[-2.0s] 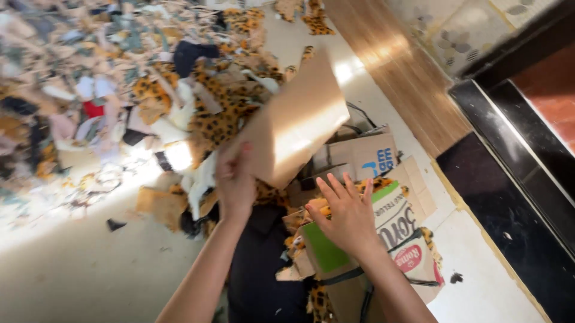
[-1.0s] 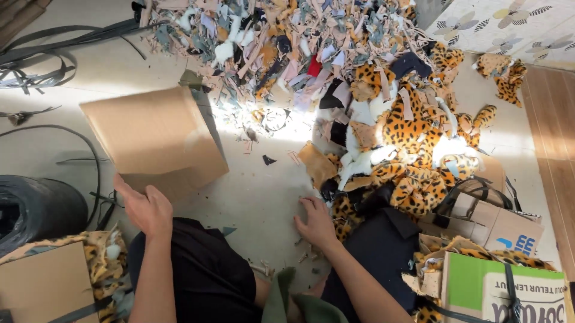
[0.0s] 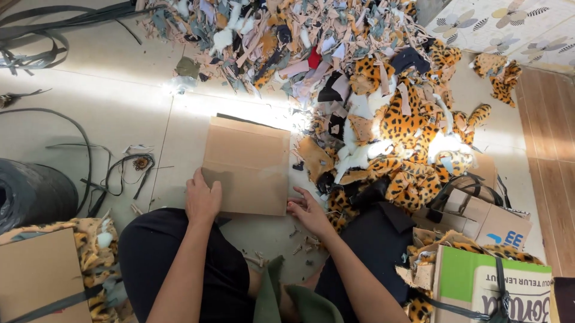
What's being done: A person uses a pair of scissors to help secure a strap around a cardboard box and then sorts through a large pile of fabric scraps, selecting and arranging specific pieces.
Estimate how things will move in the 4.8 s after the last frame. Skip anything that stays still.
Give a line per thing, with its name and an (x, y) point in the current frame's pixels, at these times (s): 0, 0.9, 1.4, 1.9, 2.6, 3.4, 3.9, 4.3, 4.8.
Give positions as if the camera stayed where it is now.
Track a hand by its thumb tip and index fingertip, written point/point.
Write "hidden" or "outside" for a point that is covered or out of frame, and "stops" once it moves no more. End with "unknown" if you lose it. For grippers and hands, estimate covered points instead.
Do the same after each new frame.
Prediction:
plain brown cardboard sheet: (247, 167) (257, 165) stops
heap of leopard-print fabric scraps: (406, 139) (406, 139) (406, 139) (406, 139) (406, 139) (389, 127) (394, 135) (419, 132) (417, 138)
left hand: (215, 185)/(200, 170) (227, 179)/(209, 169) (241, 187)/(217, 153) (275, 158)/(264, 130) (268, 155)/(262, 135) (271, 154)/(265, 134) (329, 134)/(319, 123) (430, 129)/(410, 101) (424, 132)/(415, 124)
right hand: (290, 203)/(294, 186) (299, 194)/(307, 182) (265, 203)/(275, 178) (263, 201)/(275, 176) (363, 111)/(422, 106) (376, 134)/(406, 130) (397, 146)/(433, 162) (426, 143)/(444, 161) (417, 147)/(432, 145)

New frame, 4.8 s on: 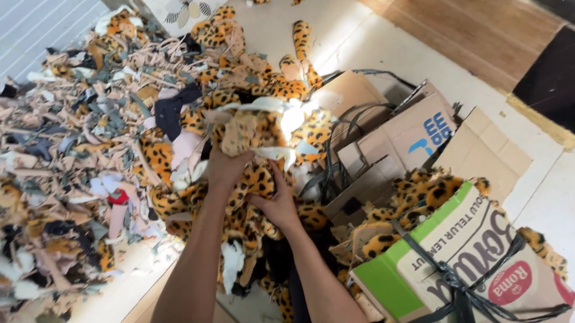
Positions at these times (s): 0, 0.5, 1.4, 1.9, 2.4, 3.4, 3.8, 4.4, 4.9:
heap of leopard-print fabric scraps: (250, 170) (242, 180) (254, 169) (244, 172) (250, 166) (242, 179) (239, 173) (239, 179) (237, 204)
notched leopard-print fabric scrap: hidden hidden hidden hidden hidden hidden hidden (211, 227) (239, 319)
left hand: (253, 154)/(241, 150) (167, 242)/(192, 238) (190, 243)/(183, 245) (146, 251)/(140, 257) (231, 151)/(218, 146) (215, 187)/(198, 177) (280, 148)/(268, 120) (214, 258)/(207, 256) (238, 320)/(241, 311)
right hand: (249, 196)/(268, 160) (230, 236)/(228, 191) (230, 212)/(259, 181) (225, 209)/(270, 168) (231, 206)/(255, 165) (237, 216)/(243, 171) (253, 206)/(264, 173) (247, 213)/(266, 181) (246, 309)/(240, 304)

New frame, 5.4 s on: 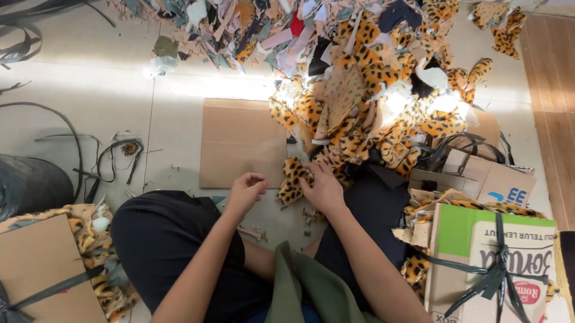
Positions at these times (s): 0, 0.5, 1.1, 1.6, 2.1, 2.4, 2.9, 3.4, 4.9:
notched leopard-print fabric scrap: (293, 180) (290, 159) (257, 157) (256, 147) (236, 124) (228, 112) (220, 99) (227, 103) (227, 103)
oblong leopard-print fabric scrap: (289, 103) (289, 103) (289, 103) (289, 103) (289, 103) (289, 103) (289, 103) (286, 96) (260, 110)
left hand: (264, 185)/(263, 179) (253, 164)/(256, 161) (241, 162)/(234, 147) (236, 158)/(222, 157) (212, 127)/(213, 124) (206, 117)/(206, 114) (224, 118)/(227, 114) (230, 120)/(227, 114) (254, 135)/(262, 124)
right hand: (301, 180)/(303, 167) (301, 159)/(301, 160) (282, 158)/(290, 157) (275, 161)/(283, 159) (259, 143)/(259, 143) (250, 131)/(250, 130) (228, 124)/(234, 104) (277, 121)/(285, 103) (276, 116)/(272, 100)

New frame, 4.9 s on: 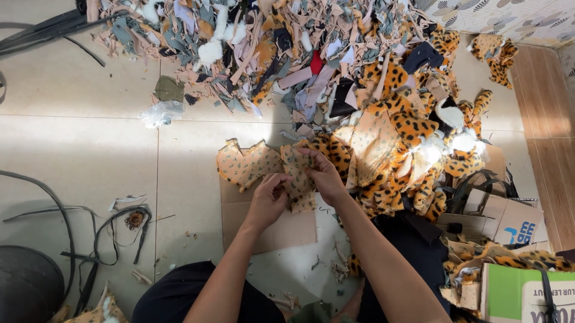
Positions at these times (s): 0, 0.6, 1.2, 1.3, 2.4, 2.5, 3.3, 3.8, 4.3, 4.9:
large leopard-print fabric scrap: (373, 144) (373, 144) (373, 144) (373, 144) (376, 148) (374, 142) (321, 185) (276, 232) (268, 206) (280, 202)
left hand: (283, 194)/(292, 180) (258, 176)/(262, 172) (255, 179)/(257, 169) (256, 179)/(258, 169) (268, 173)/(250, 155) (267, 173)/(251, 155) (269, 167)/(280, 175) (259, 212)/(257, 203) (240, 193)/(235, 187) (262, 185)/(265, 170)
right hand: (305, 169)/(299, 152) (285, 182)/(290, 159) (266, 191)/(274, 166) (265, 191)/(274, 165) (362, 171)/(371, 165) (367, 168)/(374, 162) (342, 174)/(352, 173) (289, 227)/(291, 217) (299, 194)/(302, 190) (270, 205)/(273, 180)

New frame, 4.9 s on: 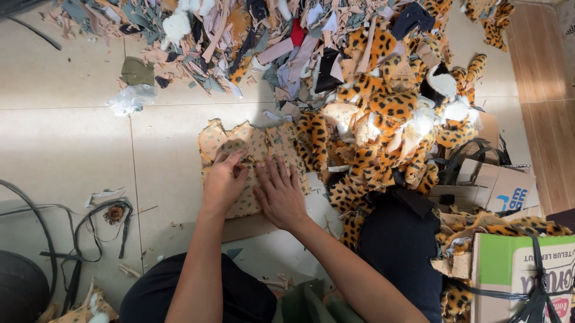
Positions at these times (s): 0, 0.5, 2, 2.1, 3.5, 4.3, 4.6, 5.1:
small squarish leopard-print fabric scrap: (312, 139) (315, 134) (287, 161) (275, 170) (283, 213) (279, 211) stops
left hand: (245, 169)/(247, 153) (244, 162)/(243, 151) (261, 155)/(261, 151) (263, 156)/(266, 157) (266, 205)/(261, 216) (237, 162)/(240, 158) (243, 159)/(244, 154) (256, 160)/(255, 162)
right hand: (255, 189)/(256, 163) (324, 152)/(319, 134) (304, 147)/(293, 154) (285, 162)/(279, 164) (265, 201)/(265, 177) (348, 123)/(354, 127) (351, 115)/(354, 111) (270, 190)/(273, 176)

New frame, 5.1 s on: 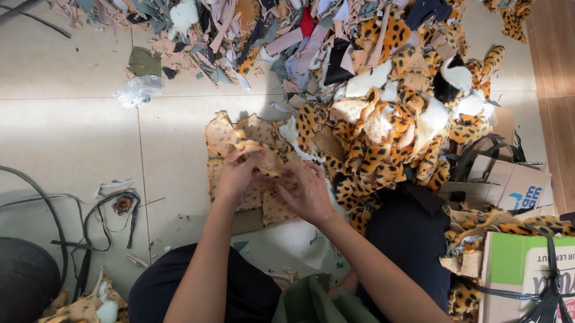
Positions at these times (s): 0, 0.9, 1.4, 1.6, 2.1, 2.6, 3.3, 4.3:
narrow leopard-print fabric strip: (261, 157) (258, 154) (262, 162) (258, 153) (255, 210) (255, 218) (255, 218) (249, 219)
small leopard-print fabric scrap: (310, 126) (310, 126) (306, 122) (320, 118) (312, 190) (319, 194) (315, 198) (311, 191)
white fluffy fabric scrap: (292, 136) (351, 105) (343, 118) stops
left hand: (266, 153)/(264, 155) (249, 145)/(251, 147) (253, 153)/(250, 154) (249, 151)/(245, 152) (232, 208)/(231, 201) (225, 219)/(227, 213) (252, 223)/(253, 220) (286, 218)/(284, 211)
right hand: (279, 184)/(283, 170) (366, 110)/(361, 107) (292, 134)/(312, 125) (322, 129)/(322, 128) (307, 200)/(307, 194) (309, 206)/(319, 194) (318, 203)/(323, 205) (312, 192)/(312, 182)

